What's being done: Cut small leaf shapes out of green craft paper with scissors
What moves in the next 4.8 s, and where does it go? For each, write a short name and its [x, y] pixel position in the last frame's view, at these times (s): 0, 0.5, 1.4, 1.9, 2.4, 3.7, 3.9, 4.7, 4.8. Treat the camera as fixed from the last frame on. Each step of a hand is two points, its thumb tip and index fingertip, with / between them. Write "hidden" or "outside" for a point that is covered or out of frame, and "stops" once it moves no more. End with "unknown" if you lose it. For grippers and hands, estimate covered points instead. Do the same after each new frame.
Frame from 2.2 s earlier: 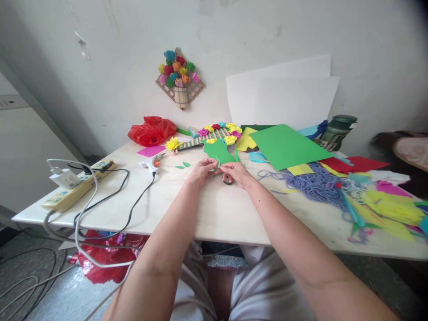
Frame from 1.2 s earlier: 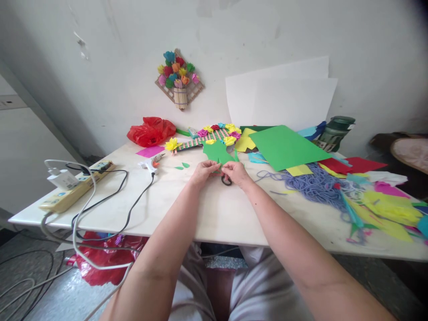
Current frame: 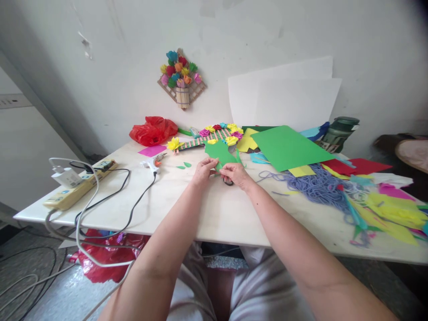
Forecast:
green paper sheet with jagged cut edges: [219, 152] [219, 152] [219, 152] [219, 152] [222, 154] [230, 141] [232, 145] [214, 140] [215, 140]
small green paper leaf: [218, 169] hidden hidden hidden [181, 167] stops
thin green paper scrap: hidden hidden hidden hidden hidden hidden hidden [240, 173] [246, 181]
left hand: [219, 161]/[216, 164] [220, 163]/[218, 166] [206, 158]/[205, 160] [181, 162]/[177, 160] [217, 163]/[212, 164] [215, 156]/[211, 155] [218, 156]/[215, 155] [214, 156]/[211, 152] [213, 156]/[210, 153]
right hand: [219, 171]/[222, 176] [221, 167]/[224, 171] [224, 162]/[224, 166] [233, 166]/[232, 168] [231, 174]/[232, 173] [236, 159]/[238, 161] [234, 162]/[238, 163] [230, 161]/[232, 165] [236, 155]/[233, 159]

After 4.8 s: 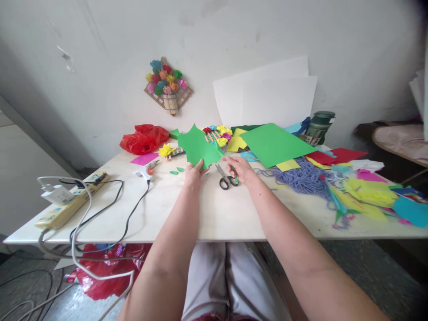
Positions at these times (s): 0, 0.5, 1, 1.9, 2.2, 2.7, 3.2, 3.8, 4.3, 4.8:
green paper sheet with jagged cut edges: [199, 147] [200, 149] [211, 150] [211, 152] [212, 151] [212, 151] [221, 162] [222, 154] [223, 158] [220, 147]
thin green paper scrap: [236, 180] hidden hidden hidden hidden hidden [250, 179] [250, 179] [250, 179] hidden
left hand: [204, 160]/[201, 156] [205, 161]/[203, 159] [213, 164]/[210, 162] [206, 161]/[206, 157] [209, 161]/[209, 156] [210, 162]/[207, 163] [216, 170]/[210, 173] [208, 159]/[213, 160] [214, 166]/[214, 164] [213, 166]/[213, 161]
right hand: [224, 157]/[223, 161] [240, 160]/[243, 156] [231, 161]/[230, 162] [229, 158]/[230, 156] [224, 162]/[226, 161] [225, 163]/[227, 162] [243, 150]/[236, 156] [234, 156]/[243, 158] [243, 150]/[243, 153] [231, 156]/[239, 158]

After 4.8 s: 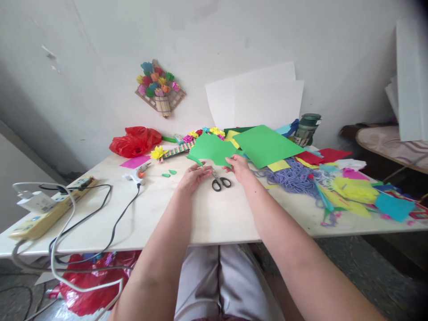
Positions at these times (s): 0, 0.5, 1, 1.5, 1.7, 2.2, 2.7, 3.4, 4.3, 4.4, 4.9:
green paper sheet with jagged cut edges: [212, 149] [201, 152] [201, 153] [201, 154] [202, 154] [200, 153] stops
left hand: [206, 168]/[206, 163] [207, 164]/[207, 169] [209, 169]/[208, 172] [210, 166]/[212, 170] [209, 166]/[212, 170] [209, 165]/[211, 170] [205, 163]/[207, 167] [207, 161]/[208, 166] [211, 164]/[209, 168] stops
right hand: [224, 158]/[231, 159] [215, 165]/[221, 163] [216, 166]/[226, 166] [216, 167]/[226, 166] [216, 167]/[226, 166] [215, 168]/[225, 167] [214, 171]/[213, 169] [212, 162]/[214, 167] [212, 162]/[217, 168] [212, 162]/[217, 168] [211, 164]/[213, 168]

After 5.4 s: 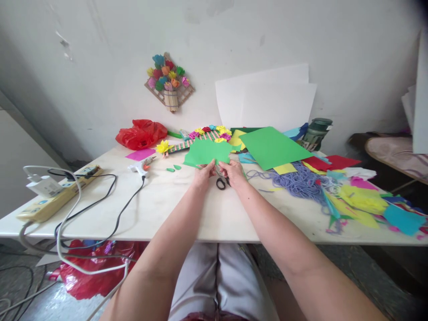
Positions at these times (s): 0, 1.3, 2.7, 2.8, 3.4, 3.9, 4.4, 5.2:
green paper sheet with jagged cut edges: [208, 152] [209, 155] [199, 150] [200, 150] [198, 151] [189, 153] [187, 152] [193, 151]
black-handled scissors: [222, 180] [222, 180] [220, 177] [220, 177] [220, 174] [221, 172] [224, 167] [218, 168]
left hand: [216, 160]/[215, 167] [215, 161]/[215, 168] [206, 160]/[200, 162] [205, 160]/[200, 162] [200, 159]/[194, 162] [198, 160]/[194, 163] [195, 158]/[192, 162] [200, 158]/[198, 159]
right hand: [218, 162]/[222, 166] [219, 160]/[222, 168] [221, 180]/[225, 178] [223, 182]/[225, 179] [225, 178]/[225, 176] [221, 178]/[223, 179] [219, 172]/[225, 174] [213, 171]/[218, 174]

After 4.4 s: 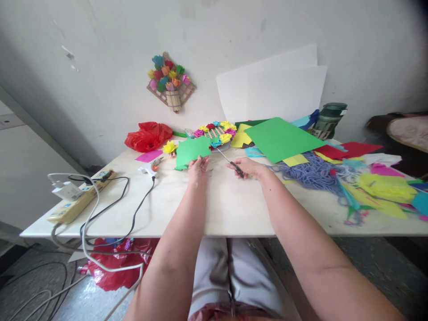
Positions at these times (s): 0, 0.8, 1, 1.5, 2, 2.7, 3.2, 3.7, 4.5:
green paper sheet with jagged cut edges: [193, 151] [199, 149] [200, 150] stops
left hand: [202, 156]/[199, 160] [207, 155]/[204, 156] [207, 156]/[205, 157] [209, 156]/[207, 156] [208, 157]/[207, 157] [207, 157]/[207, 157] [206, 156]/[204, 158] stops

